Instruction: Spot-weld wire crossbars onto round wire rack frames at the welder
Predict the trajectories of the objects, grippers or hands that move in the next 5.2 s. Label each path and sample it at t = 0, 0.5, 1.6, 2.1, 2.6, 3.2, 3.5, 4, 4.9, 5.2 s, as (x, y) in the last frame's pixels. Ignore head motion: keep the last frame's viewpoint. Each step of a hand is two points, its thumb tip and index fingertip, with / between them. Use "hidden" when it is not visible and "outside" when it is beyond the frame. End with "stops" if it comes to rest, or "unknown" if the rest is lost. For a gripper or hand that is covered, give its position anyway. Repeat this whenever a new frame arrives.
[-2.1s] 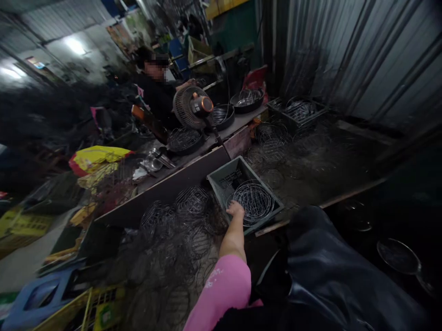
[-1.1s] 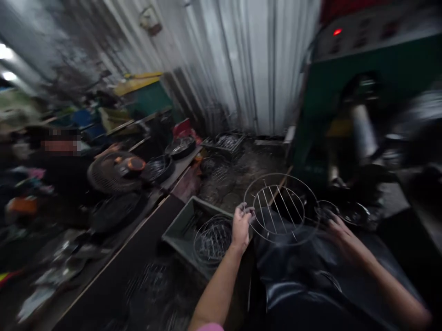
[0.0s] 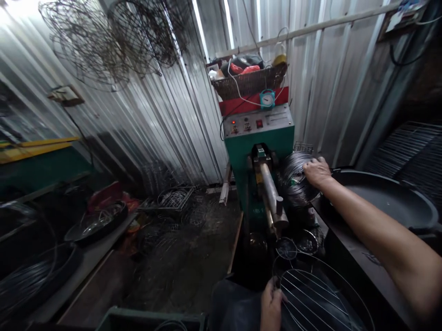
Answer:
round wire rack with crossbars: (318, 299) (318, 300) (328, 304) (318, 299) (324, 309) (323, 297) (322, 300) (324, 301) (305, 284) (298, 270)
thin wire ring: hidden (347, 207) hidden hidden (325, 301) (322, 292) (322, 294) (323, 296) (304, 280) (298, 266)
left hand: (279, 288)/(277, 276) (282, 291)/(279, 277) (294, 297)/(283, 275) (281, 289)/(278, 274) (273, 282)/(283, 286) (276, 275)/(284, 280) (279, 285)/(274, 277) (307, 311)/(302, 292) (295, 300)/(294, 291) (288, 283)/(287, 276)
right hand: (306, 168)/(307, 171) (349, 182)/(339, 177) unknown

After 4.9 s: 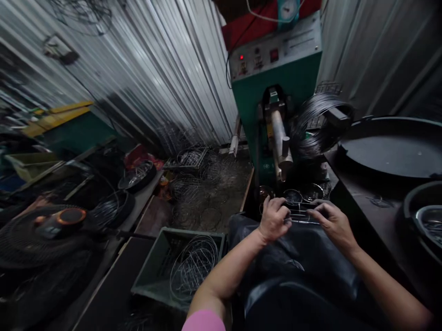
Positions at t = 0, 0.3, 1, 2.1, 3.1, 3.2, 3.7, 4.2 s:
round wire rack with crossbars: (300, 211) (296, 202) (288, 191) (288, 193) (311, 197) (311, 198) (306, 203) (294, 205)
thin wire ring: (300, 208) (297, 199) (288, 188) (288, 190) (311, 194) (311, 195) (307, 200) (294, 201)
left hand: (290, 220)/(290, 215) (286, 211)/(286, 206) (277, 197)/(278, 192) (275, 193)/(275, 189) (310, 207)/(309, 207) (310, 207)/(308, 207) (303, 207)/(303, 207) (282, 203)/(272, 192)
right hand: (310, 209)/(314, 215) (303, 196)/(308, 203) (291, 181)/(296, 188) (291, 179)/(295, 184) (328, 208)/(324, 205) (330, 211)/(326, 207) (330, 222)/(327, 213) (319, 214)/(313, 211)

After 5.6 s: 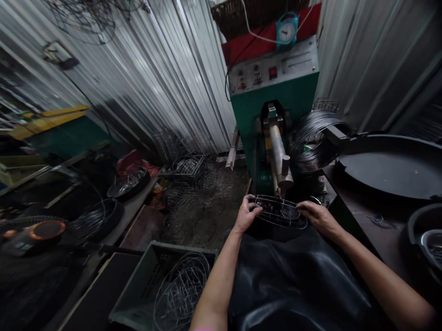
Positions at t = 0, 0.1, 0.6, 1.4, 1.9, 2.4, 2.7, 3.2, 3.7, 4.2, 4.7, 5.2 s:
round wire rack with crossbars: (278, 211) (277, 210) (279, 210) (280, 215) (282, 213) (284, 211) (285, 211) (288, 212) (301, 218) (298, 227) (294, 228) (280, 229)
thin wire ring: (278, 208) (277, 206) (278, 206) (280, 210) (282, 209) (284, 208) (285, 208) (289, 208) (302, 214) (300, 224) (296, 226) (280, 225)
left hand: (261, 208)/(257, 202) (261, 207)/(255, 198) (262, 204)/(256, 195) (266, 210)/(267, 209) (280, 211)/(281, 211) (283, 211)/(284, 210) (283, 210)/(284, 210) (284, 210)/(285, 210) (279, 211)/(277, 206) (304, 252)/(286, 223) (314, 254)/(294, 235) (298, 245)/(278, 236)
right hand: (297, 210)/(295, 211) (296, 209)/(295, 210) (296, 205)/(296, 206) (305, 211)/(303, 213) (311, 216)/(308, 218) (309, 216)/(305, 216) (311, 216)/(308, 215) (314, 217)/(310, 217) (328, 227)/(325, 227) (315, 242)/(312, 239) (322, 246)/(318, 243) (305, 243)/(305, 239)

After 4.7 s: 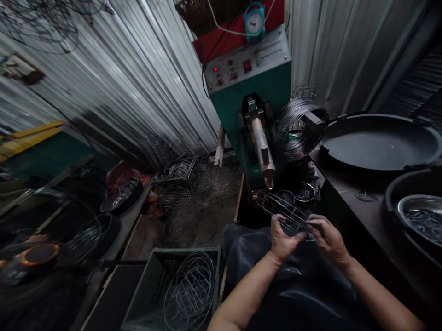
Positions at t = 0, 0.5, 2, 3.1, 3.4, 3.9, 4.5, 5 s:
round wire rack with crossbars: (285, 213) (271, 216) (261, 217) (263, 215) (257, 217) stops
thin wire ring: (286, 211) (272, 212) (262, 213) (265, 211) (258, 213) stops
left hand: (305, 233)/(285, 219) (290, 228)/(271, 222) (276, 226)/(258, 221) (270, 222)/(254, 217) (268, 222)/(251, 219) (267, 221)/(251, 218) (273, 221)/(256, 216) (260, 216)/(256, 218)
right hand: (310, 225)/(307, 223) (294, 225)/(295, 221) (290, 227)/(290, 220) (295, 226)/(294, 221) (285, 230)/(283, 229) (287, 225)/(285, 223) (282, 219)/(278, 216) (281, 219)/(278, 216)

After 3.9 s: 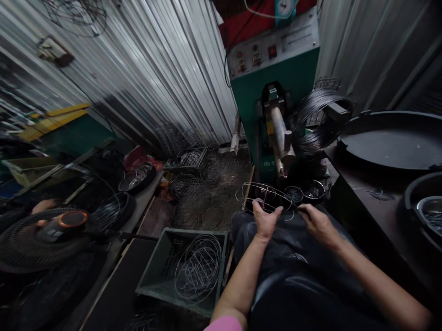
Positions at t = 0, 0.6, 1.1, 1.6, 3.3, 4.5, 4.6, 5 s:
round wire rack with crossbars: (267, 200) (268, 199) (268, 200) (269, 205) (267, 211) (277, 212) stops
thin wire ring: (269, 197) (270, 196) (269, 196) (270, 201) (268, 207) (277, 208) stops
left hand: (280, 207)/(265, 203) (285, 208)/(269, 202) (274, 201)/(270, 203) (276, 204)/(271, 208) (268, 209)/(263, 213) (290, 218)/(270, 205) (288, 218)/(270, 207) (292, 220)/(274, 210)
right hand: (301, 211)/(297, 209) (296, 205)/(292, 203) (295, 205)/(291, 203) (295, 206)/(290, 203) (287, 219)/(280, 214) (299, 211)/(294, 210) (298, 214)/(293, 212) (299, 219)/(294, 215)

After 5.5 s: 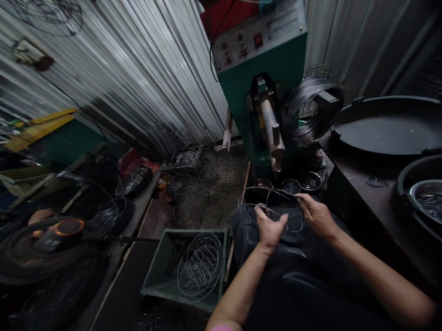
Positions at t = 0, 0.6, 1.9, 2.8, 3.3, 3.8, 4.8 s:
round wire rack with crossbars: (272, 207) (271, 201) (282, 180) (282, 183) stops
thin wire ring: (273, 202) (273, 197) (283, 177) (283, 180) (284, 179) (288, 181) (286, 183)
left hand: (285, 215)/(268, 208) (289, 211)/(269, 205) (294, 189)/(277, 184) (297, 195)/(282, 188) (302, 198)/(291, 191) (302, 197)/(293, 191) (297, 196)/(282, 190)
right hand: (300, 200)/(293, 196) (302, 216)/(293, 208) (304, 191)/(298, 187) (312, 201)/(306, 197) (321, 204)/(316, 201) (321, 205)/(315, 201) (316, 198)/(306, 194)

